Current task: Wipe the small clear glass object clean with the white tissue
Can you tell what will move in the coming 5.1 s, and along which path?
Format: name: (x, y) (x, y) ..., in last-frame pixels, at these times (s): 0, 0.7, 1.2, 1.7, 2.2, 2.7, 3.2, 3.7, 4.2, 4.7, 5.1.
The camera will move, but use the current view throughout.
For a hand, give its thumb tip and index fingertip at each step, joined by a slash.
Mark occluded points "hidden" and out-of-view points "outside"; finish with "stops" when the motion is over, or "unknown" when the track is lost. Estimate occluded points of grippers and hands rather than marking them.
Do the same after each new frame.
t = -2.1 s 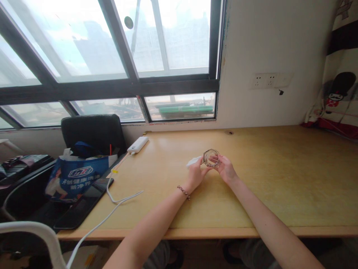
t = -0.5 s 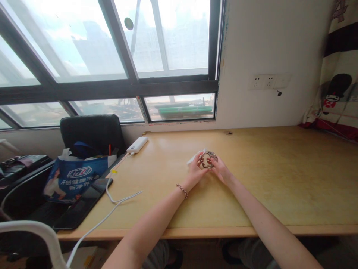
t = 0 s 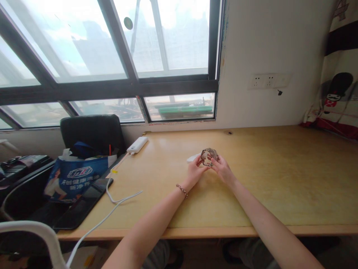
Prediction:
white tissue: (194, 158) (204, 158) (195, 160) (192, 161) (198, 159) (200, 160) (199, 159) (194, 153) (191, 159) (205, 161) (205, 163)
left hand: (210, 167)/(206, 154) (200, 158)/(208, 158) (209, 167)/(206, 153) (208, 171)/(202, 152) (207, 167)/(208, 157) (207, 165)/(207, 157) (202, 161)/(201, 156) (204, 163)/(205, 155) (209, 165)/(205, 154) (202, 158)/(207, 157) (202, 160)/(207, 158)
right hand: (213, 159)/(211, 154) (206, 166)/(209, 151) (207, 168)/(210, 150) (209, 165)/(209, 151) (209, 165)/(212, 150) (210, 164)/(211, 150) (211, 164)/(210, 151) (209, 167)/(208, 153) (207, 171)/(208, 154) (204, 171)/(212, 150) (204, 173)/(208, 153)

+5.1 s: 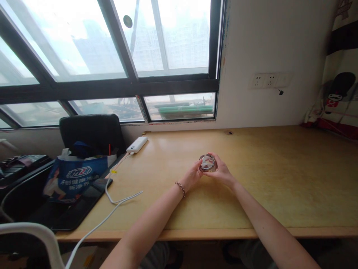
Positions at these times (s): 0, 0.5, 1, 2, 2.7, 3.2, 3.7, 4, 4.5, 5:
small clear glass ashtray: (208, 163) (208, 163) (209, 162) (210, 160) (209, 161) (209, 163) (214, 157) (216, 156) (212, 159) (216, 158)
white tissue: (205, 163) (206, 163) (207, 162) (208, 160) (197, 154) (198, 155) (198, 156) (198, 157) (196, 155) (200, 156)
left hand: (202, 160)/(208, 158) (201, 159)/(206, 158) (201, 158)/(204, 159) (202, 161)/(205, 155) (201, 160)/(206, 156) (205, 163)/(210, 157) (205, 164)/(209, 157) stops
right hand: (204, 173)/(208, 154) (205, 174)/(208, 154) (206, 171)/(212, 153) (206, 169)/(215, 151) (206, 170)/(213, 153) (204, 173)/(211, 154) (209, 165)/(221, 149) (211, 163)/(223, 148) (208, 168)/(218, 150) (209, 166)/(220, 151)

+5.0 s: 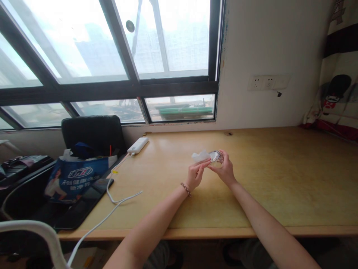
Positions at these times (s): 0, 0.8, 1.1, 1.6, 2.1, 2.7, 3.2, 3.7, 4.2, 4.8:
small clear glass ashtray: (216, 158) (209, 165) (207, 168) (210, 164) (214, 160) (214, 161) (211, 164) (212, 165) (214, 163) (213, 161)
left hand: (204, 166)/(212, 162) (204, 164)/(211, 160) (200, 160)/(206, 159) (198, 159)/(204, 158) (202, 163)/(208, 159) (204, 166)/(211, 161) (204, 166)/(211, 160) (203, 165)/(212, 163) (203, 164)/(211, 162) (202, 160)/(209, 161)
right hand: (209, 166)/(219, 151) (203, 175)/(211, 156) (203, 178)/(210, 157) (205, 173)/(215, 154) (209, 166)/(220, 152) (209, 166)/(219, 152) (206, 171)/(214, 155) (207, 169)/(214, 155) (210, 164)/(218, 153) (212, 164)/(219, 152)

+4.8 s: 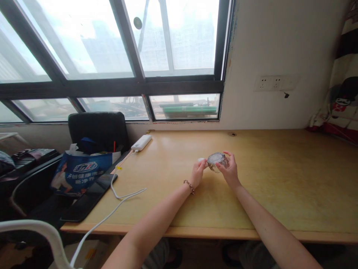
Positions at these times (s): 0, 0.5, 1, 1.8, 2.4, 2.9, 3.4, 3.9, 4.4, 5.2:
small clear glass ashtray: (217, 161) (214, 162) (209, 160) (222, 158) (226, 156) (219, 158) (215, 159) (215, 157) (212, 159) (216, 157)
white tissue: (202, 160) (213, 166) (206, 161) (204, 157) (207, 160) (209, 162) (210, 163) (212, 164) (208, 165) (211, 163)
left hand: (206, 160)/(213, 161) (211, 165)/(215, 166) (215, 168)/(210, 156) (218, 173)/(214, 155) (225, 183)/(219, 159) unknown
right hand: (216, 163)/(224, 153) (209, 170)/(216, 153) (211, 168)/(214, 151) (230, 156)/(230, 157) (233, 155)/(231, 156) (226, 155)/(224, 160) (211, 168)/(210, 167) (213, 166)/(211, 166) (210, 169)/(207, 168) (214, 165)/(213, 163)

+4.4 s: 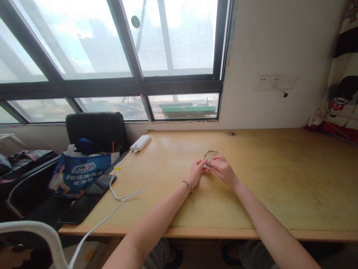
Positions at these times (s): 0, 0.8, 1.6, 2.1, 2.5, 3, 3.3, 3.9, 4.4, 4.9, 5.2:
small clear glass ashtray: (211, 158) (215, 156) (254, 148) (262, 149) (266, 150) stops
white tissue: (208, 164) (210, 162) (210, 167) (209, 167) (208, 161) (217, 166) (215, 165) (213, 164) (209, 167) (211, 168) (214, 167)
left hand: (207, 160)/(208, 163) (209, 161)/(208, 163) (211, 164)/(211, 166) (207, 161)/(208, 168) (207, 161)/(210, 163) (211, 165)/(210, 169) (207, 162)/(207, 165) (207, 165)/(209, 161) (200, 159)/(204, 161) (201, 159)/(206, 161) (203, 160)/(208, 161)
right hand: (210, 169)/(207, 168) (214, 165)/(213, 163) (254, 152)/(254, 152) (264, 153)/(263, 151) (229, 155)/(230, 152) (223, 157)/(222, 160) (225, 156)/(223, 158) (221, 158)/(217, 159) (221, 159)/(219, 155) (219, 160)/(217, 161) (222, 157)/(219, 160)

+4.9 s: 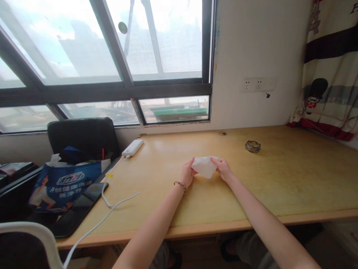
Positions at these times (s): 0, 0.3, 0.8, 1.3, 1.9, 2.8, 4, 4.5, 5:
white tissue: (204, 167) (207, 166) (209, 169) (204, 159) (205, 158) (202, 164) (206, 163) stops
left hand: (194, 159)/(199, 161) (196, 160)/(201, 161) (201, 167)/(208, 165) (200, 163)/(204, 160) (202, 163)/(206, 160) (197, 160)/(201, 159) (200, 163)/(202, 162) (195, 164)/(196, 161) (194, 165)/(195, 163)
right hand: (211, 159)/(210, 160) (214, 156)/(212, 159) (217, 153)/(210, 161) (220, 153)/(218, 152) (212, 158)/(214, 155) (212, 160)/(212, 158) (211, 162)/(209, 162) (214, 162)/(212, 162) (215, 162)/(214, 163)

